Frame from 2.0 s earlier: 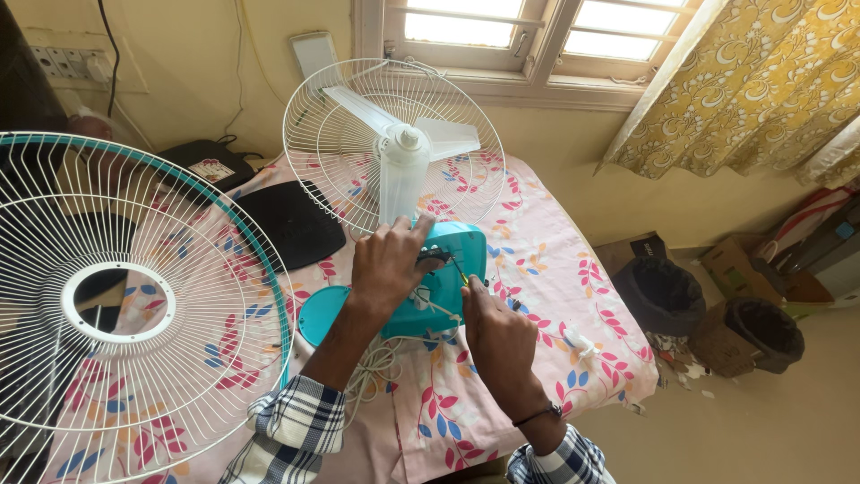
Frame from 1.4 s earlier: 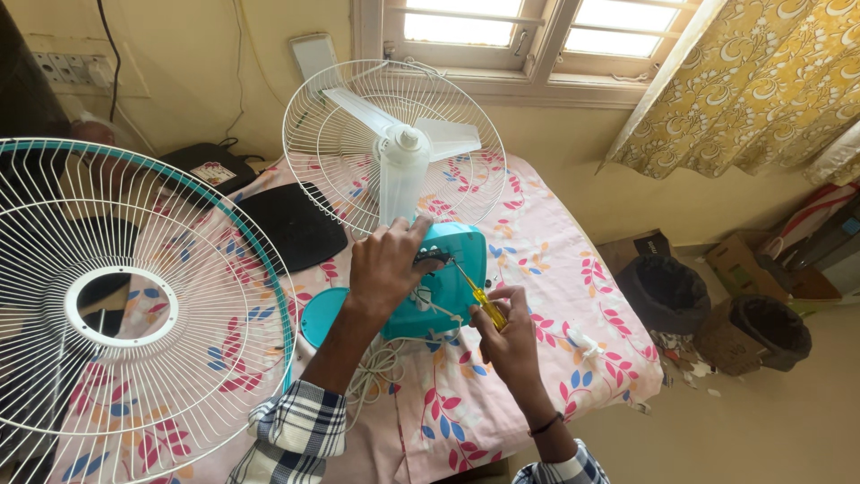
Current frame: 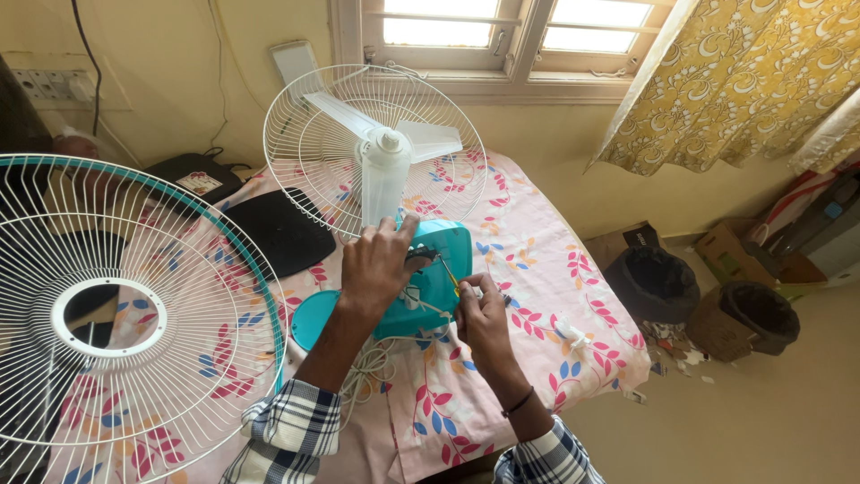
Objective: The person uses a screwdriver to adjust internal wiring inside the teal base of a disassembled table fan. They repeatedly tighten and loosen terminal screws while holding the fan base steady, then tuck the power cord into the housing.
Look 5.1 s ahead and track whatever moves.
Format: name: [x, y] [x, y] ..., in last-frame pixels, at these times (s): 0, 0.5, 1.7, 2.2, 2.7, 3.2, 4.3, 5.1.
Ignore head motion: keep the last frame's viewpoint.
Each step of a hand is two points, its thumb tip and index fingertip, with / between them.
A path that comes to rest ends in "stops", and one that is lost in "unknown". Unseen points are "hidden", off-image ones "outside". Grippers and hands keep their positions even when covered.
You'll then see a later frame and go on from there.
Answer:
right hand: [461, 284]/[458, 288] [470, 286]/[468, 302] [461, 279]/[464, 285] [472, 286]/[450, 283] [467, 298]/[467, 290] [470, 300]/[466, 278] [476, 296]/[461, 271] [474, 285]/[462, 285]

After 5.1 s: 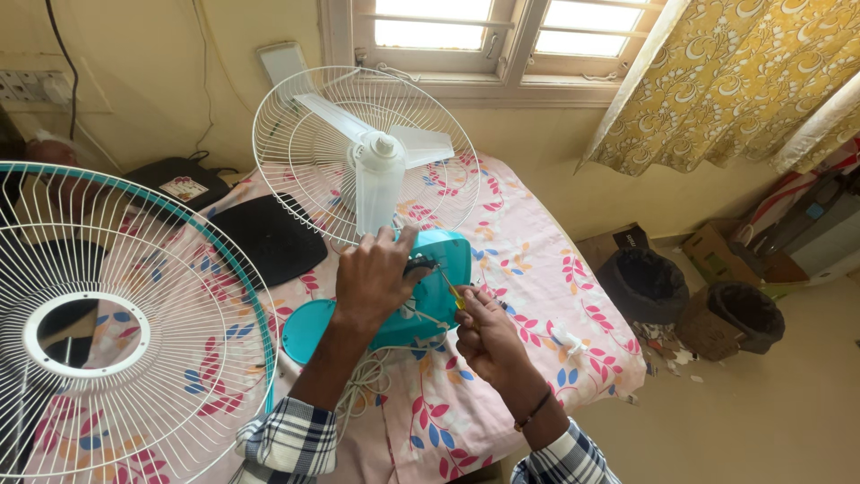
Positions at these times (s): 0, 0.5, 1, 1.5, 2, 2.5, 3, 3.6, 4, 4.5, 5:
yellow-handled screwdriver: [457, 297] [459, 298] [457, 292] [447, 282] [451, 294] [459, 304] [464, 298] [459, 289] [456, 286] [449, 280] [450, 288]
right hand: [471, 294]/[459, 293] [466, 300]/[461, 298] [460, 302]/[463, 280] [461, 308]/[450, 279] [459, 290]/[446, 286] [462, 302]/[457, 295] [459, 303]/[460, 294] [463, 304]/[460, 284] [461, 303]/[457, 281] [464, 304]/[457, 276] [458, 287]/[437, 284]

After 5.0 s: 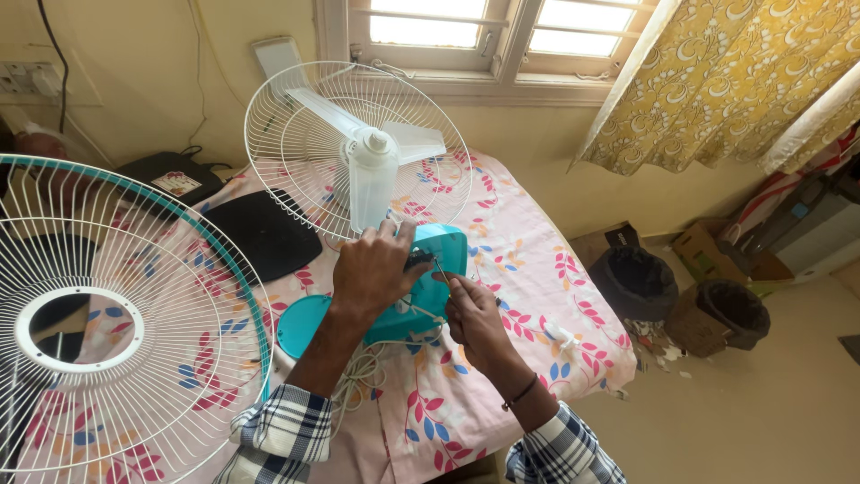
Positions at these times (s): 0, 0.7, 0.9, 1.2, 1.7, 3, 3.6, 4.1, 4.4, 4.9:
yellow-handled screwdriver: [447, 282] [464, 292] [464, 285] [453, 280] [450, 279] [455, 284] [457, 301] [470, 298] [450, 286] [447, 281]
right hand: [455, 281]/[434, 279] [463, 300]/[460, 287] [462, 301]/[466, 274] [457, 303]/[455, 277] [455, 303]/[451, 277] [454, 285]/[450, 272] [465, 292]/[442, 289] [464, 305]/[466, 279] [452, 302]/[452, 276] [451, 300]/[451, 275]

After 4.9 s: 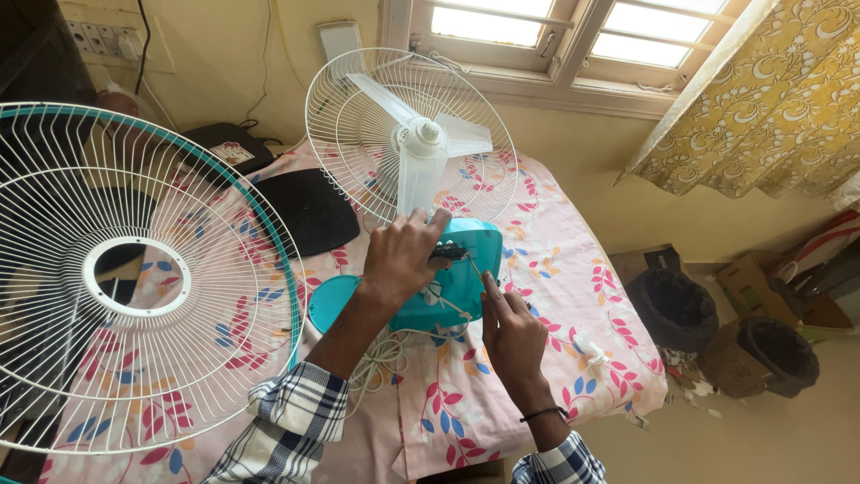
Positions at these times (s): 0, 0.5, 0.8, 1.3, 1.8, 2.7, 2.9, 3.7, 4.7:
yellow-handled screwdriver: [482, 278] [481, 272] [477, 271] [480, 278] [536, 325] hidden hidden hidden hidden
left hand: [448, 265]/[440, 221] [449, 262]/[440, 220] [450, 262]/[440, 223] [448, 264]/[444, 224] [439, 265]/[431, 215] [390, 275]/[400, 228] [389, 277]/[396, 230] [422, 325]/[422, 312] [425, 301]/[421, 281]
right hand: [484, 298]/[488, 273] [486, 292]/[489, 270] [481, 295]/[488, 267] [482, 287]/[482, 275] [525, 332]/[537, 316] [482, 288]/[487, 287] [491, 288]/[492, 287] [534, 291]/[536, 288] [508, 285]/[509, 278]

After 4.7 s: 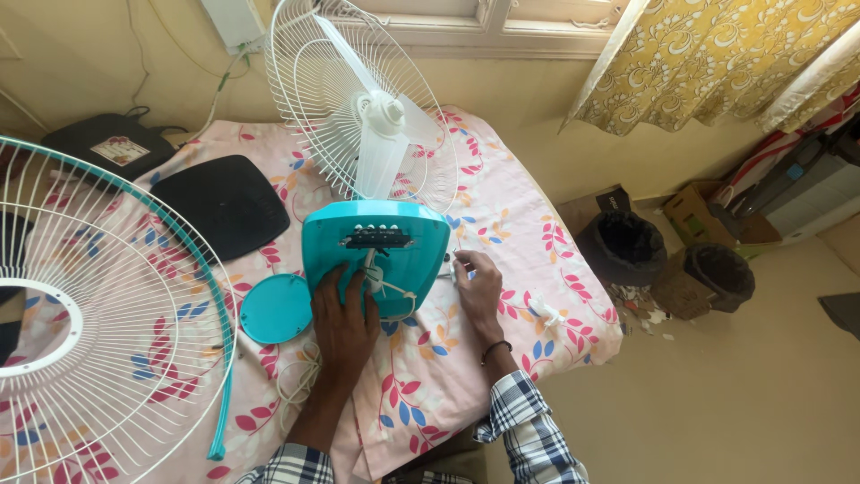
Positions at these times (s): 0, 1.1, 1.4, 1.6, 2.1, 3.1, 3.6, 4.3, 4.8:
table fan with teal base: [376, 208] [368, 207] [367, 207] [365, 206] [366, 207] [356, 210] stops
left hand: [367, 294]/[358, 273] [377, 297]/[336, 278] [379, 287]/[339, 260] [375, 285]/[347, 257] [381, 295]/[347, 263] [371, 297]/[341, 273] stops
right hand: [457, 261]/[457, 253] [450, 259]/[451, 258] [448, 258]/[449, 253] [452, 259]/[453, 249] [456, 259]/[460, 253] [403, 291]/[404, 282] [396, 297]/[394, 292] [384, 301]/[387, 293] [396, 303]/[390, 295]

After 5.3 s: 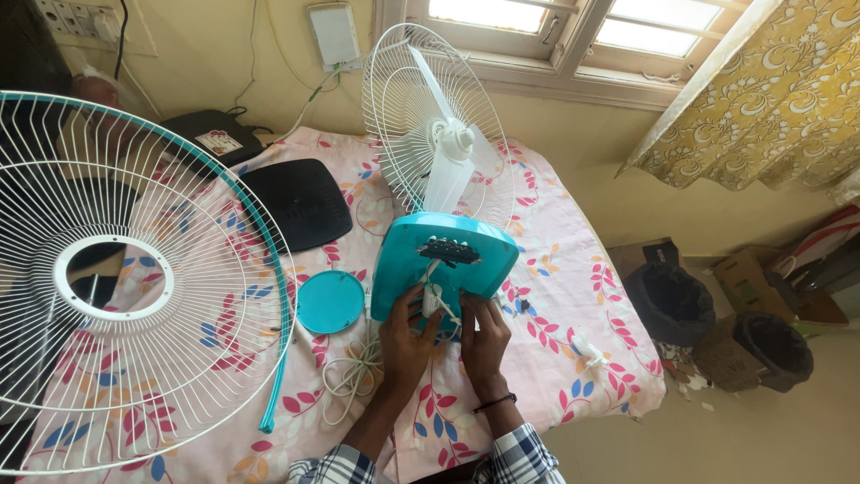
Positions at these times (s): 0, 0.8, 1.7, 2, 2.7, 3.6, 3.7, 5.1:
table fan with teal base: [442, 219] [444, 222] [440, 218] [441, 218] [443, 218] [442, 220] [442, 221] [462, 218]
left hand: [440, 311]/[421, 284] [437, 306]/[427, 284] [438, 297]/[427, 279] [439, 298]/[426, 278] [414, 283]/[410, 270] [428, 277]/[394, 272] [428, 279]/[408, 270] [475, 283]/[450, 272]
right hand: [466, 305]/[463, 296] [464, 309]/[462, 301] [456, 309]/[454, 294] [451, 300]/[449, 293] [457, 296]/[455, 288] [464, 288]/[461, 285] [465, 285]/[461, 285] [478, 280]/[469, 282]

